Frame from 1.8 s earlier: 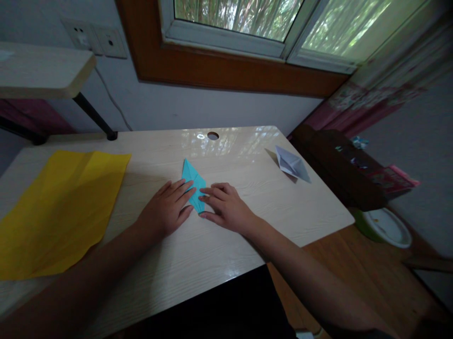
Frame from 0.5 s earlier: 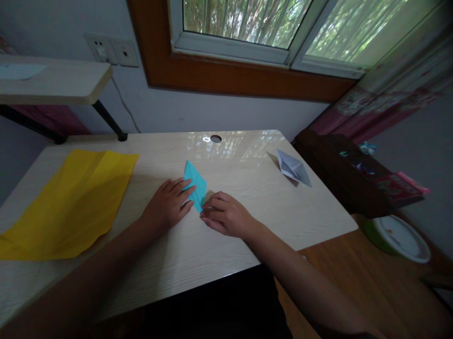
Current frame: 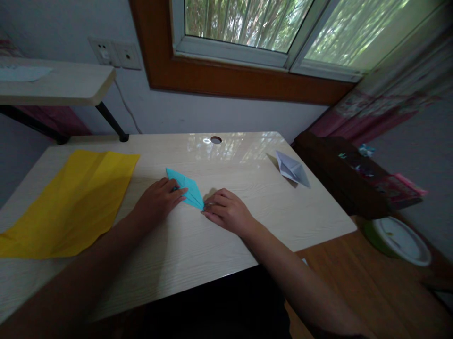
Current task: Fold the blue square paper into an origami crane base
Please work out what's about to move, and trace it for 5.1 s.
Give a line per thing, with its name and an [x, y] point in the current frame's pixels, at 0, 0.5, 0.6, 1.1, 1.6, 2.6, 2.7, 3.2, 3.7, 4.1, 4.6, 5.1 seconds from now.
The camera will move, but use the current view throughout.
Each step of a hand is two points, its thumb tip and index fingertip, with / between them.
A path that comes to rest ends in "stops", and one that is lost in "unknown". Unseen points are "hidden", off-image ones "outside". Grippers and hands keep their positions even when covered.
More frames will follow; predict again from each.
folded blue paper: [185, 188] [182, 191] [182, 191] [182, 190] [184, 186] [174, 175] [172, 174] [177, 173] [176, 172] [170, 172] [172, 173] [193, 192]
left hand: [183, 198]/[188, 191] [179, 198]/[184, 195] [180, 198]/[184, 196] [178, 196]/[184, 193] [177, 189]/[185, 178] [184, 193]/[182, 197] [181, 191]/[179, 196] [184, 188]/[176, 197] [186, 190]/[177, 198] [179, 187]/[174, 193] [182, 187]/[175, 197] [193, 207]/[186, 214]
right hand: [206, 215]/[205, 214] [207, 208]/[205, 207] [205, 207]/[205, 206] [204, 198]/[207, 200] [206, 193]/[206, 194] [200, 197]/[197, 200] [198, 198]/[195, 201] [192, 203]/[190, 206] [188, 202]/[188, 208] [187, 207]/[188, 212] [197, 193]/[194, 195] [196, 193]/[200, 176]

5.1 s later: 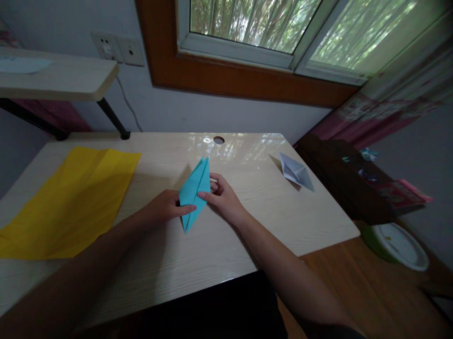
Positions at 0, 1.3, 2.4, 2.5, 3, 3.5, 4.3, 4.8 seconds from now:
folded blue paper: [195, 193] [216, 178] [212, 180] [210, 182] [207, 178] [206, 177] [212, 177] [213, 177]
left hand: [195, 209]/[187, 215] [192, 198]/[192, 182] [189, 197]/[192, 185] [191, 199]/[192, 181] [189, 195]/[188, 179] [190, 197]/[189, 178] [191, 199]/[190, 179] [191, 200]/[191, 180]
right hand: [198, 195]/[203, 177] [221, 175]/[223, 173] [216, 178]/[226, 172] [215, 180]/[224, 172] [213, 181]/[226, 166] [210, 183]/[223, 166] [216, 179]/[229, 167] [219, 178]/[230, 167]

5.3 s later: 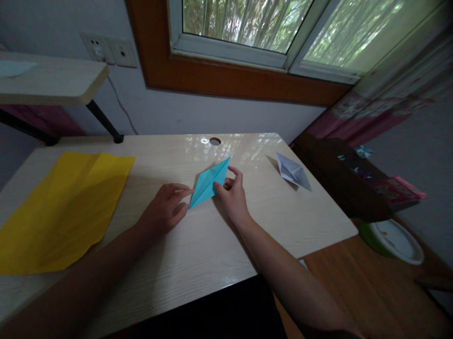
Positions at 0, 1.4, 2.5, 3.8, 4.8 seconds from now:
left hand: [187, 206]/[196, 193] [191, 217]/[196, 214] [185, 221]/[198, 217] [184, 223]/[196, 220] [188, 222]/[198, 219]
right hand: [217, 183]/[227, 168] [211, 206]/[206, 205] [204, 204]/[204, 201] [198, 212]/[200, 205] [201, 205]/[204, 198]

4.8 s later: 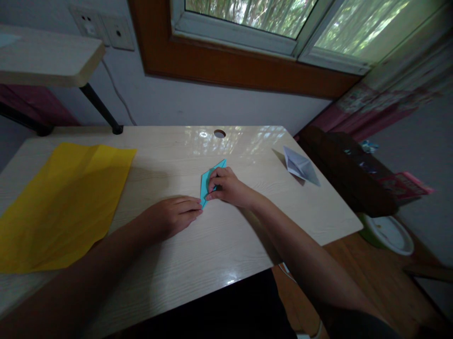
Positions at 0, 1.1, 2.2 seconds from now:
right hand: [206, 200]/[210, 193] [212, 187]/[214, 185] [211, 192]/[212, 191]

